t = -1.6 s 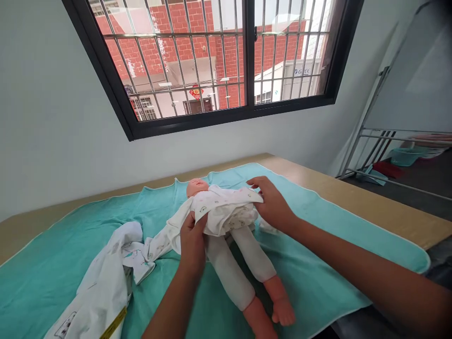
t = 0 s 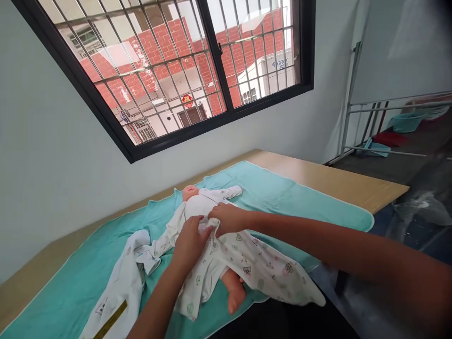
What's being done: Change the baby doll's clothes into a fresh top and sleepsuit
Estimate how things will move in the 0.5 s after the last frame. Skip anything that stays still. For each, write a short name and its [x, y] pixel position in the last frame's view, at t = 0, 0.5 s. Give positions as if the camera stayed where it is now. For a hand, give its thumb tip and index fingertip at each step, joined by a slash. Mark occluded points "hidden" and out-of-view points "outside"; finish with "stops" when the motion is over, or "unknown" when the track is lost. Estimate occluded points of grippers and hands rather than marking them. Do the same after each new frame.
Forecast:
white printed baby pants: [230, 256] [242, 266]
left hand: [209, 227]/[206, 220] [221, 246]/[222, 245]
right hand: [216, 238]/[208, 223] [226, 243]/[225, 239]

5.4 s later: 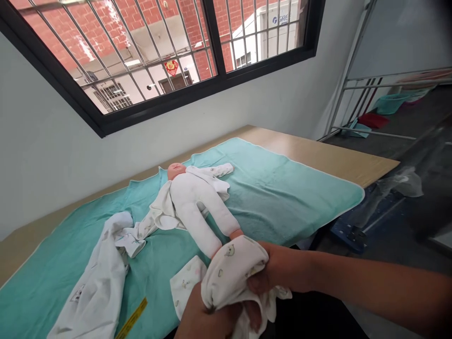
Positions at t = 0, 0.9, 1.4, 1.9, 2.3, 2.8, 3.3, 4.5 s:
white printed baby pants: [233, 275] [237, 251] [226, 256] [223, 281] [220, 277] [216, 259] [215, 247] [215, 228]
left hand: [240, 285]/[237, 266] [246, 248]/[237, 233] [224, 233]/[222, 212] [227, 239]/[225, 220] [226, 243]/[226, 239] [204, 217]/[216, 207] [204, 224]/[203, 227] [190, 213]/[194, 213]
right hand: [254, 296]/[240, 288] [247, 243]/[234, 224] [240, 226]/[227, 215] [222, 239]/[214, 219] [214, 240]/[225, 224] [224, 212]/[229, 208] [201, 228]/[210, 223] [205, 200]/[205, 204]

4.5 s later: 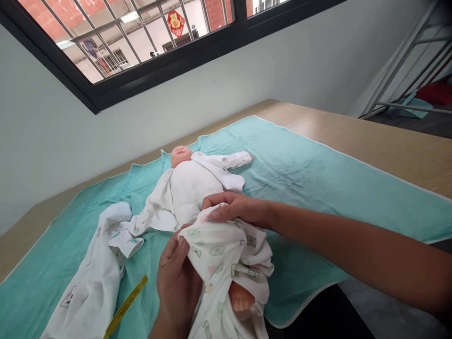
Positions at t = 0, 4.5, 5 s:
white printed baby pants: [225, 264] [203, 296] [209, 295]
right hand: [210, 221]/[211, 220] [186, 230]/[180, 227] [182, 252]/[178, 235]

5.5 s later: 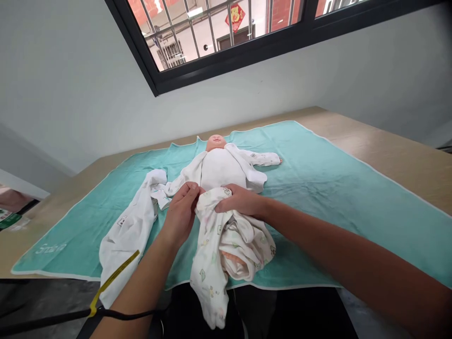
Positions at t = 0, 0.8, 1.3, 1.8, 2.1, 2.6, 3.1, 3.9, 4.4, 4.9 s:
white printed baby pants: [225, 240] [237, 266] [227, 269] [232, 272] [232, 269] [227, 260] [220, 242] [219, 253] [220, 267] [226, 258]
left hand: [203, 187]/[204, 195] [218, 260]/[225, 253] [213, 278]/[211, 264] [217, 268]/[220, 250] [211, 253]/[214, 238] [213, 224]/[208, 213] [209, 194]/[206, 189] [202, 198]/[203, 193] [202, 203]/[206, 195] [203, 203]/[210, 185]
right hand: [216, 209]/[211, 205] [224, 211]/[215, 212] [223, 222]/[215, 224] [222, 214]/[211, 213] [222, 220]/[209, 212] [224, 209]/[218, 198] [219, 191]/[221, 188] [242, 272]/[233, 258] [245, 303]/[235, 294] [279, 259]/[281, 271]

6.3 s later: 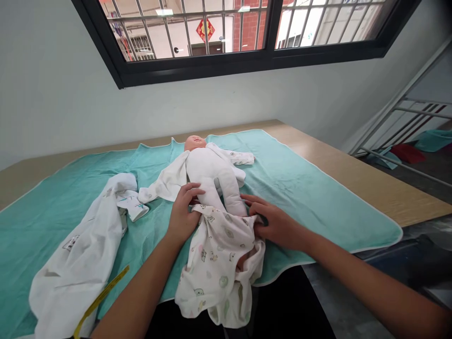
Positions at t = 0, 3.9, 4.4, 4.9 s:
white printed baby pants: [220, 259] [202, 209] [202, 221] [216, 224]
left hand: [197, 209]/[206, 195] [170, 316]/[166, 307] [166, 293]/[176, 294] [206, 216]/[210, 209]
right hand: [254, 225]/[253, 223] [194, 255]/[189, 255] [189, 268]/[183, 262] [259, 274]/[256, 271]

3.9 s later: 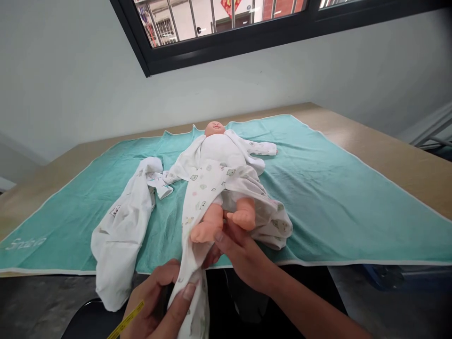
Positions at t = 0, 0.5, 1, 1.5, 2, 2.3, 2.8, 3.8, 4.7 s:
white printed baby pants: [222, 193] [222, 204] [236, 209] [233, 216] [227, 219] [227, 224] [232, 221] [236, 213] [234, 202]
left hand: [192, 279]/[189, 272] [189, 260]/[198, 263] [226, 200]/[230, 194] [246, 179]/[243, 178] [242, 162]/[237, 165] [246, 157]/[238, 164] [216, 183]/[217, 177] [217, 162]/[217, 161] [210, 160]/[212, 156]
right hand: [213, 233]/[209, 233] [208, 244]/[203, 238] [277, 261]/[274, 258] [275, 257]/[263, 258] [249, 289]/[231, 286] [280, 217]/[270, 211] [235, 174]/[232, 168] [237, 164]/[236, 165] [233, 151]/[227, 147]

